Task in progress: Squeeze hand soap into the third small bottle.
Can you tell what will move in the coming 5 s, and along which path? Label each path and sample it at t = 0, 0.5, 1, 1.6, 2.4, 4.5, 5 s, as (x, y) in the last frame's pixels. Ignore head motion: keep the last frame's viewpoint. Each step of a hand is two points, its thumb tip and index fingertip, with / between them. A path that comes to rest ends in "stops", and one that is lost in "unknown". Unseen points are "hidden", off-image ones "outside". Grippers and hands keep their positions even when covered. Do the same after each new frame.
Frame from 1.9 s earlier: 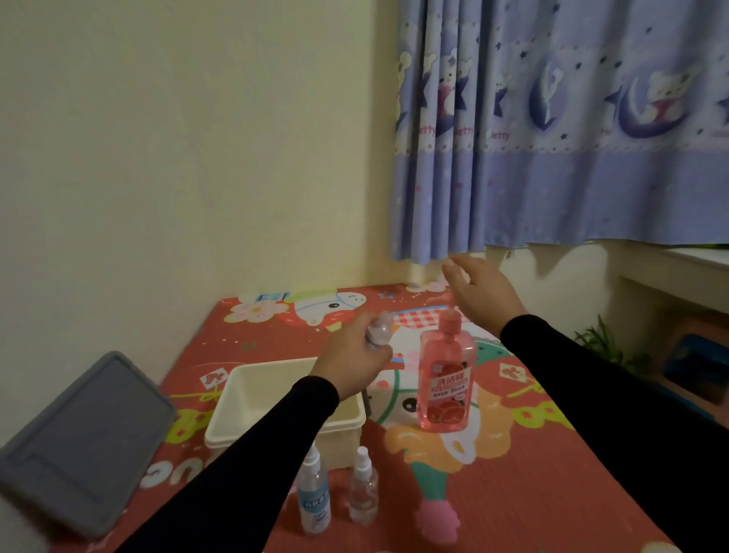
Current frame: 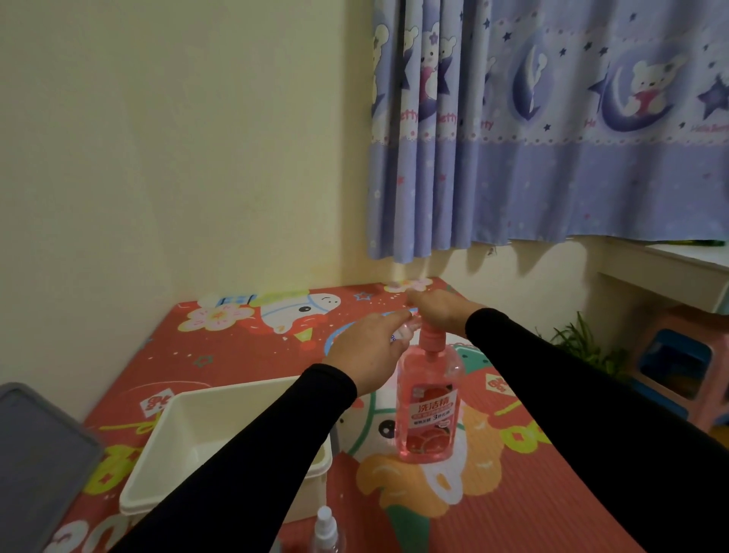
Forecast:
right hand: (410, 297)/(410, 308) (412, 303)/(412, 311) (419, 298)/(413, 298) (416, 285)/(414, 291) (424, 300)/(418, 300) (409, 289)/(405, 301) (407, 287)/(404, 299)

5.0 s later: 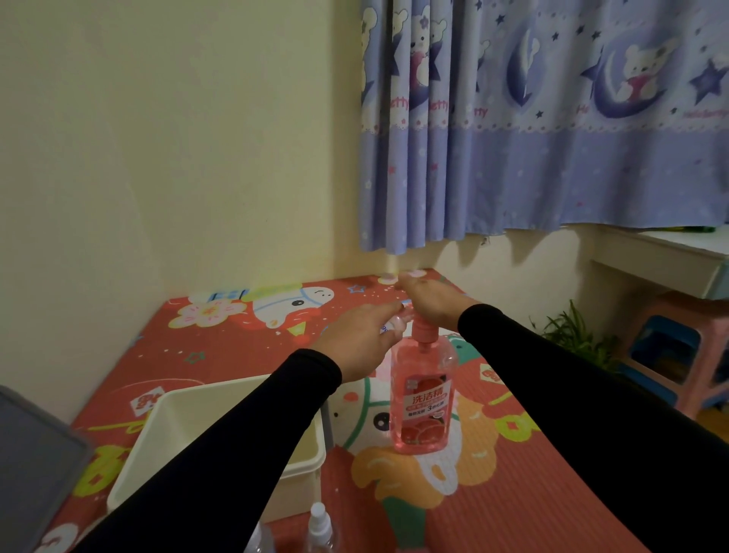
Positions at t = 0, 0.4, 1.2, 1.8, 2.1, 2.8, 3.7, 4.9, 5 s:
right hand: (399, 278)/(396, 290) (399, 280)/(397, 295) (403, 263)/(400, 273) (407, 279)/(402, 287) (405, 266)/(400, 279) (405, 284)/(401, 288) (401, 267)/(396, 281) (405, 282)/(397, 291) (407, 282)/(401, 288)

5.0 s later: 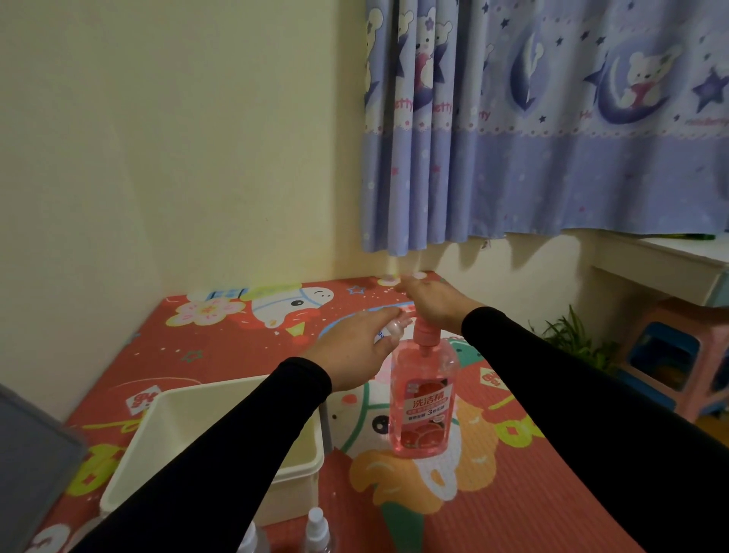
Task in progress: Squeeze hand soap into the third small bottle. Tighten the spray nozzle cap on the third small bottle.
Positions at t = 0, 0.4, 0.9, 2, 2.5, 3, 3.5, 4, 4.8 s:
small clear bottle with pale label: (394, 327) (393, 329) (393, 327) (391, 325) (388, 320) (354, 318) (249, 379) (88, 439) (67, 471)
left hand: (399, 329)/(399, 303) (400, 326)/(399, 303) (398, 329)/(398, 301) (397, 329)/(396, 301) (400, 325)/(398, 297) (370, 326)/(368, 303) (269, 355)/(263, 339) (119, 399)/(110, 378) (91, 443)/(91, 404)
right hand: (409, 284)/(402, 290) (404, 290)/(398, 295) (407, 284)/(398, 293) (410, 282)/(402, 292) (410, 249)/(407, 274) (410, 247)/(405, 268) (331, 332)/(331, 305) outside/(125, 544) outside

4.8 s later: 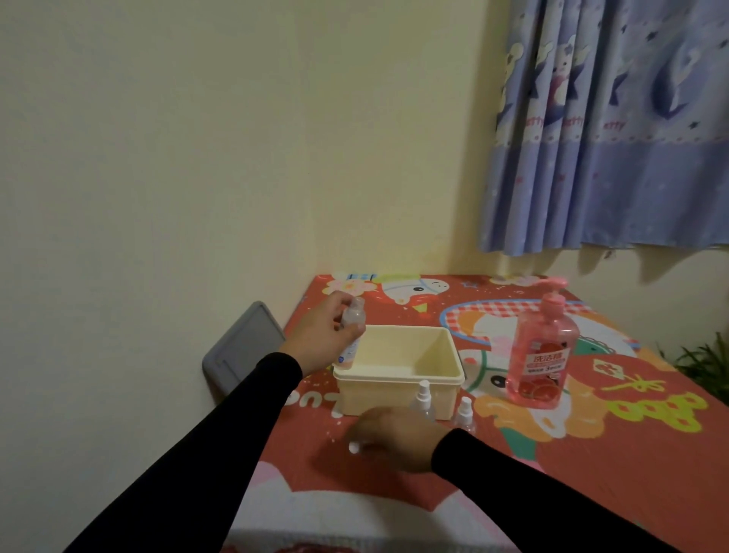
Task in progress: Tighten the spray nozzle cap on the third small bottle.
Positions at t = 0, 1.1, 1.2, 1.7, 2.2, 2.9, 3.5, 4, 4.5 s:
small clear bottle with pale label: (351, 332) (376, 338) (380, 338) (415, 337) (437, 336) (451, 336) (445, 337) stops
white spray nozzle cap: (354, 446) (451, 263) (445, 265) (436, 292) (459, 292) (476, 291) (466, 292) stops
left hand: (363, 320)/(360, 302) (391, 329)/(386, 313) (396, 329)/(391, 311) (432, 327)/(422, 312) (454, 318)/(461, 308) (470, 321)/(474, 306) (462, 322)/(463, 309) (462, 317)/(464, 307) (459, 320)/(463, 313)
right hand: (359, 443)/(346, 438) (448, 259)/(441, 255) (441, 264)/(435, 259) (437, 293)/(427, 283) (460, 293)/(448, 288) (457, 290)/(463, 292) (455, 297)/(463, 302) (461, 295)/(448, 288) (453, 295)/(450, 303)

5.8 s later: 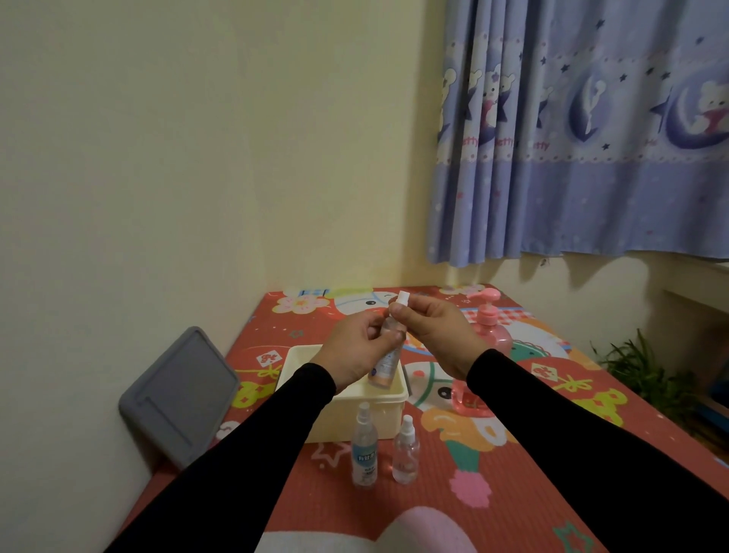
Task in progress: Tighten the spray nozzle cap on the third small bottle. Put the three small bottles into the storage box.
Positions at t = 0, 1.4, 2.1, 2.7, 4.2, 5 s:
small clear bottle with pale label: (387, 352) (370, 358) (377, 377) (385, 383) (386, 389) (386, 389)
white spray nozzle cap: (401, 303) (359, 326) (370, 348) (382, 357) (384, 379) (384, 379)
small spray bottle with blue label: (363, 448) (363, 448) (363, 448) (363, 448) (363, 448) (368, 372)
left hand: (401, 331)/(404, 327) (369, 342)/(364, 335) (377, 365)/(373, 363) (386, 374)/(384, 373) (375, 400)/(369, 383) (373, 358)/(365, 342)
right hand: (392, 307)/(385, 313) (433, 434)/(431, 402) (436, 449)/(428, 420) stops

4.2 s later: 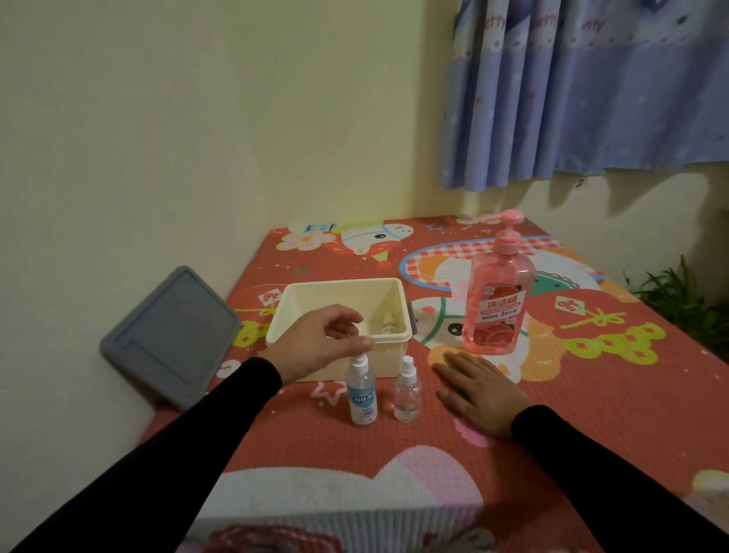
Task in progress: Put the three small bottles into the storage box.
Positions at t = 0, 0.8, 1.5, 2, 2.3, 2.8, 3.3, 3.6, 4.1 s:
small spray bottle with blue label: (361, 392) (359, 312) (362, 310) (369, 319) (372, 326) stops
left hand: (370, 341)/(365, 323) (365, 295)/(357, 278) (367, 295)/(361, 294) (375, 310)/(366, 311) (378, 320)/(371, 322) (375, 307)/(365, 313) (405, 297)/(402, 292) (425, 384)/(412, 346) (416, 375)/(406, 364)

